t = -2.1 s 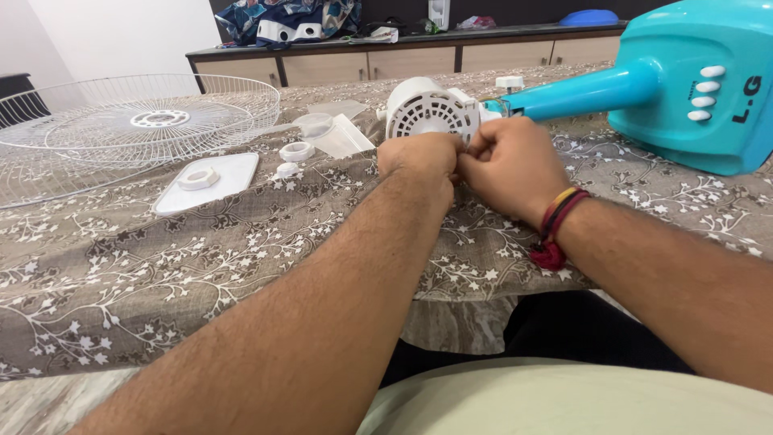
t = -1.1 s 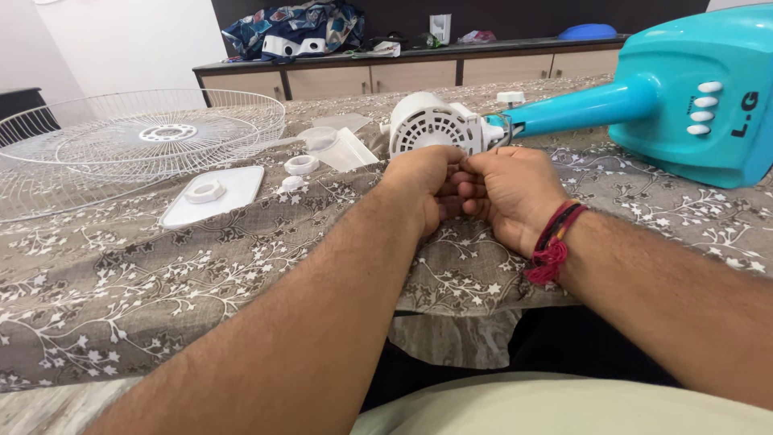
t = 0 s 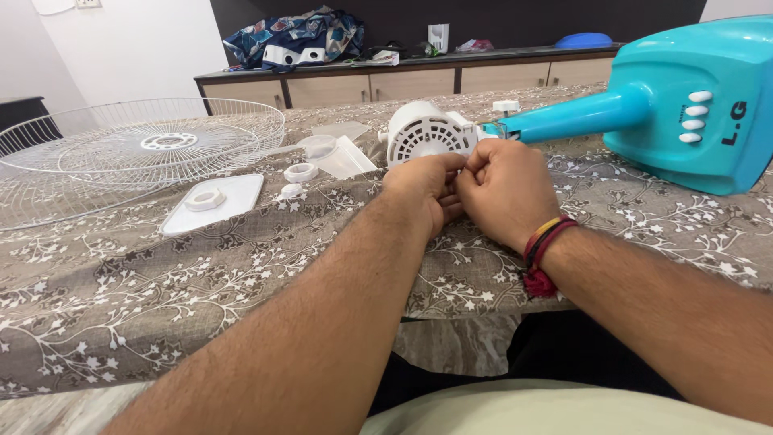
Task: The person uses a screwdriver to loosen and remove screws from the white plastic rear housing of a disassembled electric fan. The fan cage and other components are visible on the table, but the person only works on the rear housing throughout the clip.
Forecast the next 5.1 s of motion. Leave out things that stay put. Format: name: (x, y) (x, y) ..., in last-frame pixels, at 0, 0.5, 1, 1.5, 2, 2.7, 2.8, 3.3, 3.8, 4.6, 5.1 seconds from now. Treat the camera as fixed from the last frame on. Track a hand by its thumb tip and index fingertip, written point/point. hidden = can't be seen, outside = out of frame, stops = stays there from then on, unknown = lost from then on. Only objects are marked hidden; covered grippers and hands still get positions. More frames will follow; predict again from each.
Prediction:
left hand: (462, 158)/(459, 166) (459, 160)/(460, 167) (462, 160)/(462, 169) (459, 163)/(463, 172) (457, 164)/(462, 172) (459, 164)/(462, 173) (459, 165)/(462, 174) (452, 157)/(453, 168) (442, 156)/(449, 170) stops
right hand: (464, 173)/(472, 181) (465, 175)/(473, 183) (470, 171)/(470, 185) (469, 173)/(469, 185) (472, 175)/(473, 184) (474, 173)/(475, 183) (474, 173)/(474, 184) (466, 173)/(458, 185) (455, 167)/(457, 171) (468, 170)/(460, 182) (466, 175)/(463, 182)

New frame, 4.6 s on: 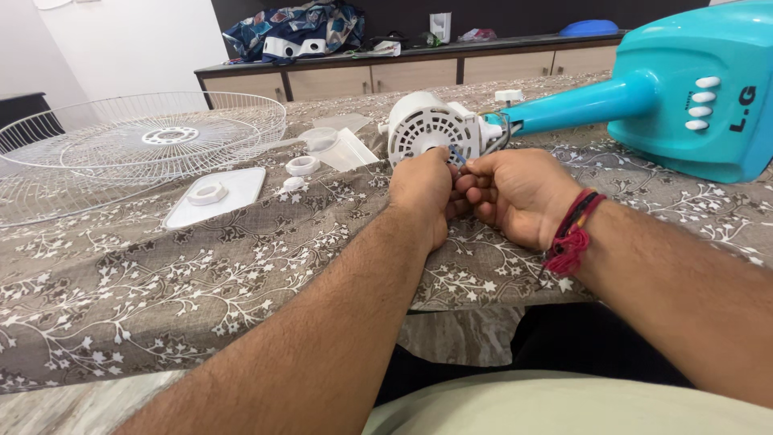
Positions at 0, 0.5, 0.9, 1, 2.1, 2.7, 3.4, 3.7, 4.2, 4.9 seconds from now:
left hand: (443, 151)/(451, 167) (443, 150)/(451, 167) (445, 154)/(454, 168) (446, 155)/(456, 168) (445, 154)/(457, 171) (445, 154)/(458, 168) (428, 147)/(414, 160) (413, 144)/(397, 82) (412, 165)/(414, 107) (407, 162)/(411, 104)

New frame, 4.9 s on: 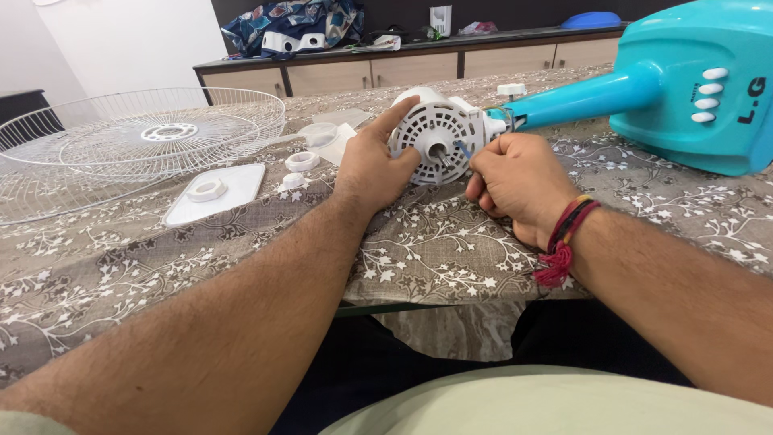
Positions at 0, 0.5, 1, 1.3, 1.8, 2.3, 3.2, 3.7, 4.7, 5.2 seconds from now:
small blue-handled screwdriver: (465, 150) (464, 150) (460, 150) (461, 149) (468, 151) (480, 141) (492, 119) (479, 174) (481, 170) (483, 178)
right hand: (471, 160)/(470, 172) (471, 159)/(470, 170) (469, 161)/(472, 169) (480, 162)/(482, 171) (482, 160)/(484, 167) (490, 153)/(479, 156) (489, 131)/(480, 135) (478, 159)/(474, 160) (468, 150)/(468, 157) (463, 159)/(465, 167)

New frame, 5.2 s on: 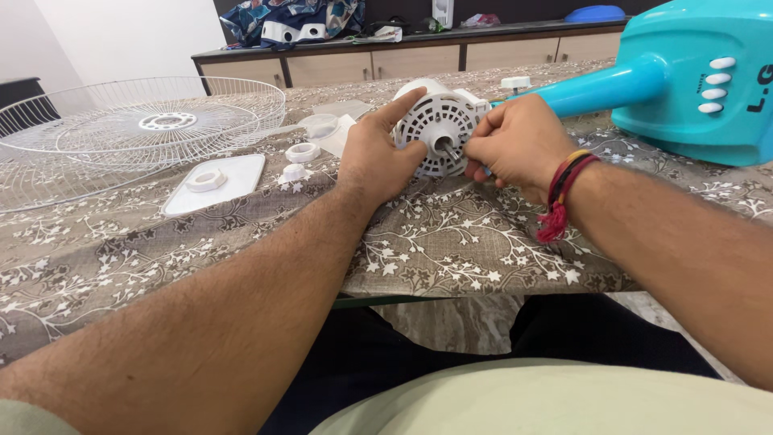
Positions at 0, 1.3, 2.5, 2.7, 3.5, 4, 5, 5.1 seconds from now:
small blue-handled screwdriver: (486, 169) (467, 149) (482, 161) (477, 159) (481, 155) (483, 153) (488, 165) (488, 160)
right hand: (465, 149)/(468, 157) (473, 150)/(465, 141) (463, 137)/(465, 140) (465, 141)/(475, 143) (470, 140)/(473, 113) (490, 158)/(483, 149) (484, 143)/(477, 155) (480, 142)/(474, 153)

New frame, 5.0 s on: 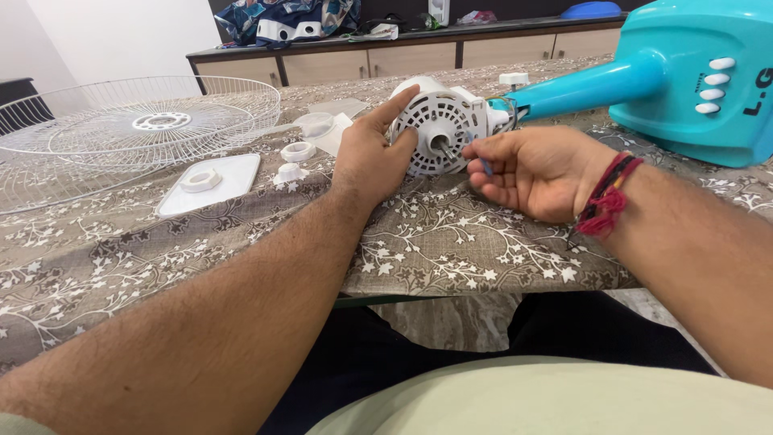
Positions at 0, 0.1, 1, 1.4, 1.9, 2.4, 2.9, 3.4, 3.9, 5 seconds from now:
small blue-handled screwdriver: (484, 163) (485, 159) (478, 149) (475, 145) (473, 146) (471, 146) (470, 143) (470, 144) (477, 144) (489, 150)
right hand: (480, 142)/(473, 154) (476, 141)/(470, 151) (478, 157)/(481, 166) (473, 135)/(475, 143) (475, 153)/(479, 155) (478, 141)/(476, 146) (481, 141)/(475, 145) (480, 142)/(477, 146) (477, 133)/(475, 141) (475, 141)/(476, 143)

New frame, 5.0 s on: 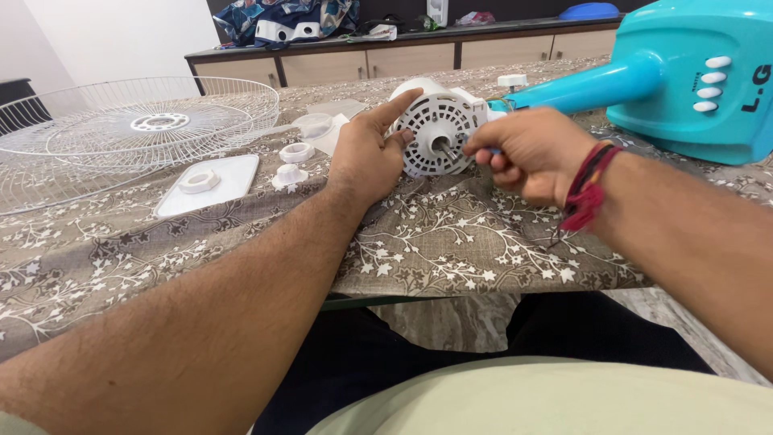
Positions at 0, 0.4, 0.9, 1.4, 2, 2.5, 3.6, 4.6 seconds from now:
left hand: (413, 134)/(419, 89) (412, 137)/(417, 92) (412, 137)/(419, 92) (414, 134)/(419, 92) (446, 98)/(457, 88) (446, 102)/(458, 88) (423, 130)/(456, 89) (433, 130)/(457, 89)
right hand: (473, 141)/(475, 142) (478, 152)/(482, 164) (473, 136)/(472, 140) (471, 150)/(471, 158) (472, 135)/(471, 141) (471, 141)/(475, 147) (478, 134)/(477, 139) (469, 133)/(470, 142)

